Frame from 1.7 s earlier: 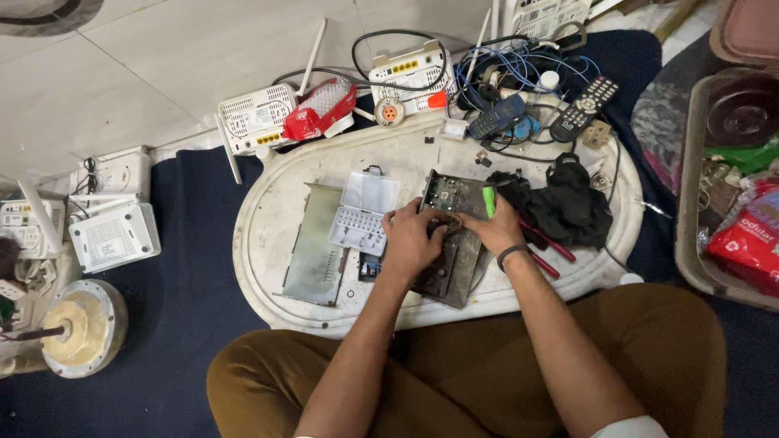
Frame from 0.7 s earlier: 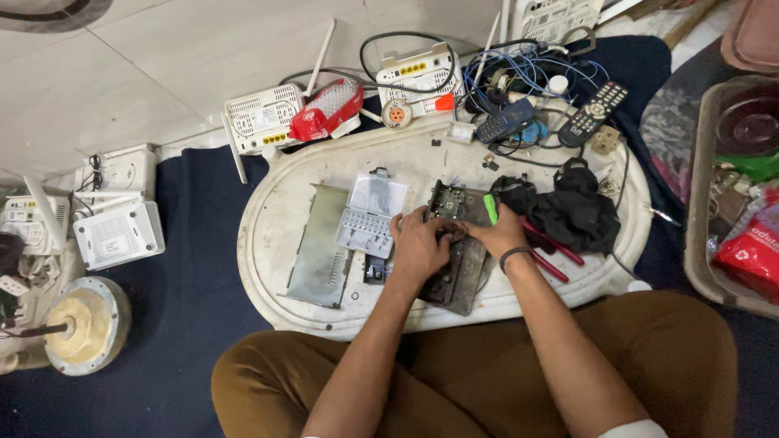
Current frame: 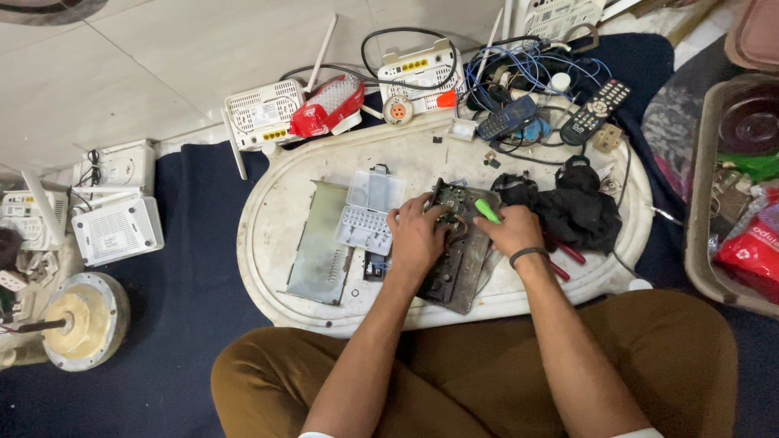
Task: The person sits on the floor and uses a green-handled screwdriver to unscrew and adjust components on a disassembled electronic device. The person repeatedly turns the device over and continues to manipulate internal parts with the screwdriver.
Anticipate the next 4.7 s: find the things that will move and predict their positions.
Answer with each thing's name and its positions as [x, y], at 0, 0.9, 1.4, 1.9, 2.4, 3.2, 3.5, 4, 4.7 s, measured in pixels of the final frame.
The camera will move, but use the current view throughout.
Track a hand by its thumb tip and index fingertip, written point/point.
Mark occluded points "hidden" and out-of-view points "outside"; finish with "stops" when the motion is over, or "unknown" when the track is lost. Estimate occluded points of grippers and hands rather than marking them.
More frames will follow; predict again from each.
open metal device chassis with circuit boards: [459, 246] [450, 244] [446, 241] stops
left hand: [445, 227]/[447, 207] [441, 212]/[446, 213] [433, 211]/[431, 205] [436, 218]/[434, 209] [431, 219]/[429, 207] [428, 219]/[421, 189] [429, 218]/[419, 188] [428, 215]/[413, 190] [438, 220]/[425, 184]
right hand: [476, 221]/[491, 228] [473, 218]/[490, 221] [471, 207]/[483, 208] [467, 203]/[478, 206] [466, 204]/[473, 197] [464, 204]/[470, 197] [463, 205]/[470, 199] [463, 209]/[468, 200] [462, 209]/[473, 207]

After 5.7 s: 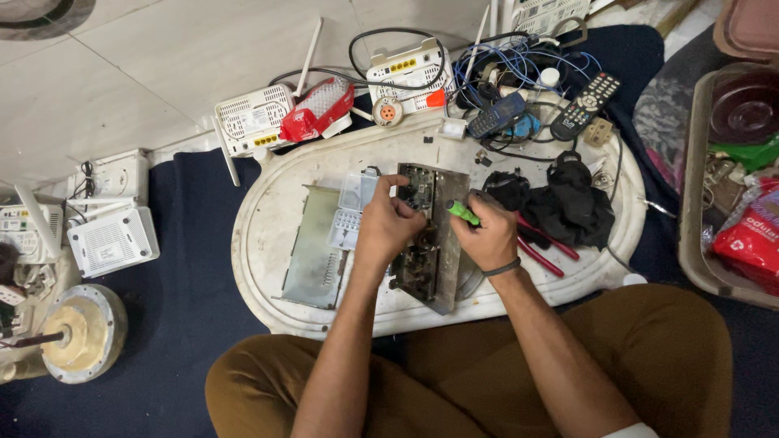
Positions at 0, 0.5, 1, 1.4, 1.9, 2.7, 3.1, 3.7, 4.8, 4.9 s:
green-handled screwdriver: [465, 214] [464, 214] [464, 213] [464, 213] [464, 213] [468, 211] [469, 209] [476, 200] stops
left hand: [421, 218]/[404, 182] [426, 216]/[408, 181] [421, 215]/[402, 181] [422, 216]/[404, 180] [424, 216]/[407, 179] [429, 215]/[418, 177] [434, 214]/[421, 181] [425, 200]/[412, 183] [450, 224]/[413, 194] [451, 225]/[415, 191]
right hand: [454, 213]/[467, 207] [455, 212]/[464, 203] [454, 211]/[467, 208] [453, 212]/[464, 205] [455, 212]/[465, 205] [456, 208]/[464, 203] [459, 206]/[467, 202] [461, 199]/[468, 200] [451, 212]/[472, 174] [452, 214]/[471, 175]

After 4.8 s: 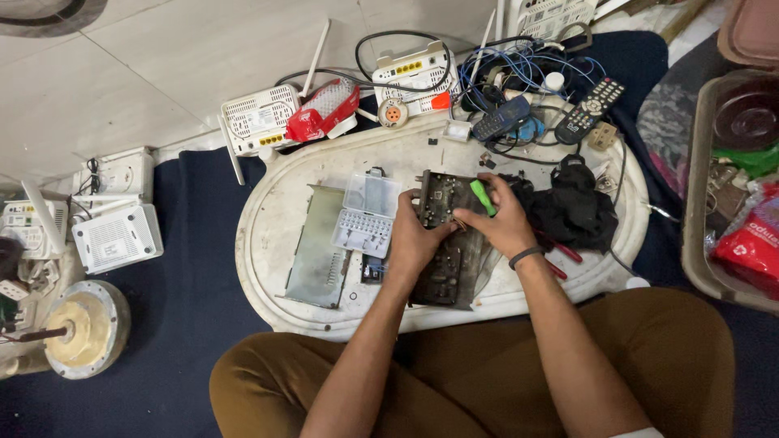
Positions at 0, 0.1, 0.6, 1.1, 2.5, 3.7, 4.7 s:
green-handled screwdriver: [483, 197] [484, 197] [482, 198] [482, 198] [495, 196] [475, 208] [473, 212]
left hand: [456, 225]/[420, 195] [457, 226]/[422, 193] [457, 224]/[420, 195] [458, 224]/[421, 200] [443, 226]/[417, 198] [442, 220]/[416, 189] [438, 220]/[413, 191]
right hand: [458, 214]/[477, 177] [458, 216]/[477, 177] [459, 214]/[477, 179] [458, 215]/[480, 183] [471, 208]/[488, 193] [459, 216]/[461, 215] [457, 216]/[465, 203]

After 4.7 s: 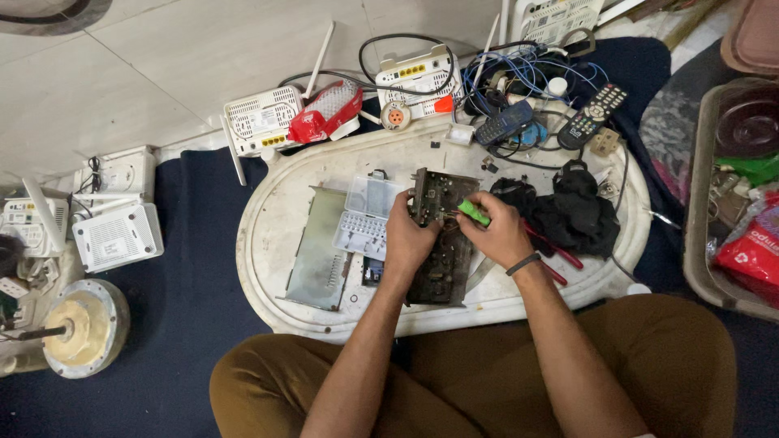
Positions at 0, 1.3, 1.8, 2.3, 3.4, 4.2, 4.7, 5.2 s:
right hand: [459, 218]/[467, 205] [465, 214]/[464, 214] [458, 216]/[464, 212] [459, 224]/[466, 213] [461, 219]/[462, 204] [469, 230]/[469, 216] [462, 222]/[466, 214] [464, 216]/[471, 212]

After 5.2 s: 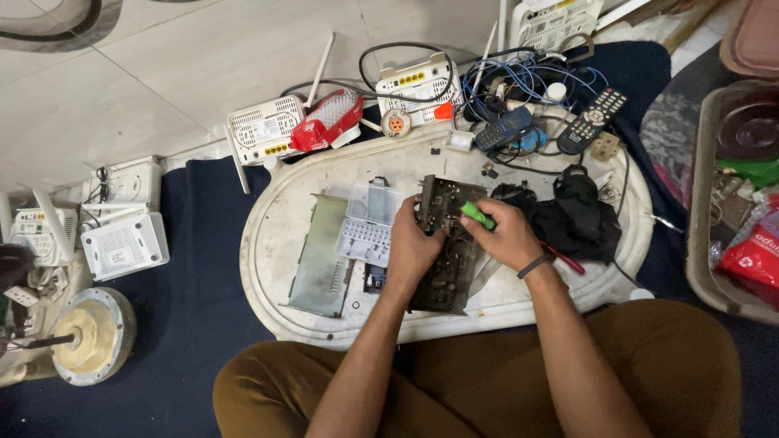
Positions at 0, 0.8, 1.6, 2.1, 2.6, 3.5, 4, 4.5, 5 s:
green-handled screwdriver: [477, 215] [479, 216] [480, 213] [480, 211] [479, 212] [479, 216] [484, 212] [492, 210] [485, 228]
left hand: [446, 229]/[422, 198] [450, 230]/[425, 195] [451, 231]/[426, 198] [451, 230]/[427, 199] [451, 231]/[428, 202] [447, 230]/[420, 202] [446, 229]/[421, 204] [426, 227]/[417, 204] [426, 245]/[422, 208]
right hand: [464, 220]/[471, 216] [466, 226]/[473, 222] [468, 227]/[474, 227] [468, 226]/[474, 225] [468, 227]/[474, 226] [460, 229]/[467, 225] [468, 218]/[475, 218] [477, 215]/[483, 210] [472, 238]/[484, 221]

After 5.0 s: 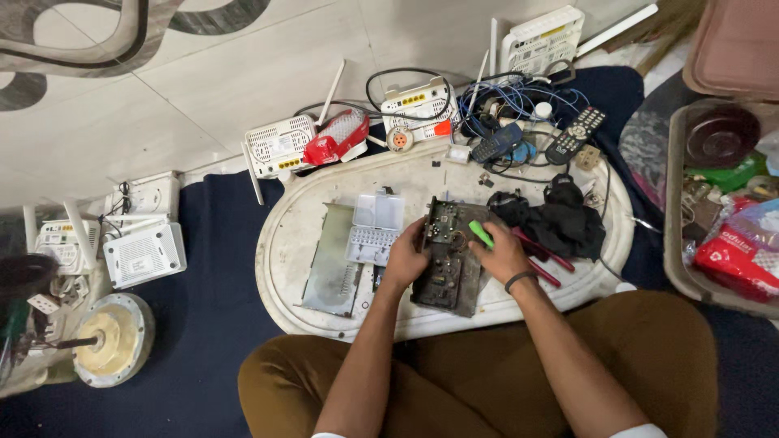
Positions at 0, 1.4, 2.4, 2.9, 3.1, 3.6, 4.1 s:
left hand: [428, 249]/[425, 217] [418, 241]/[409, 224] [414, 233]/[416, 212] [418, 221]/[413, 212] stops
right hand: [470, 244]/[481, 229] [473, 250]/[481, 244] [470, 250]/[482, 239] [466, 248]/[477, 233] [466, 251]/[476, 239] [464, 250]/[476, 240] [473, 244]/[485, 246]

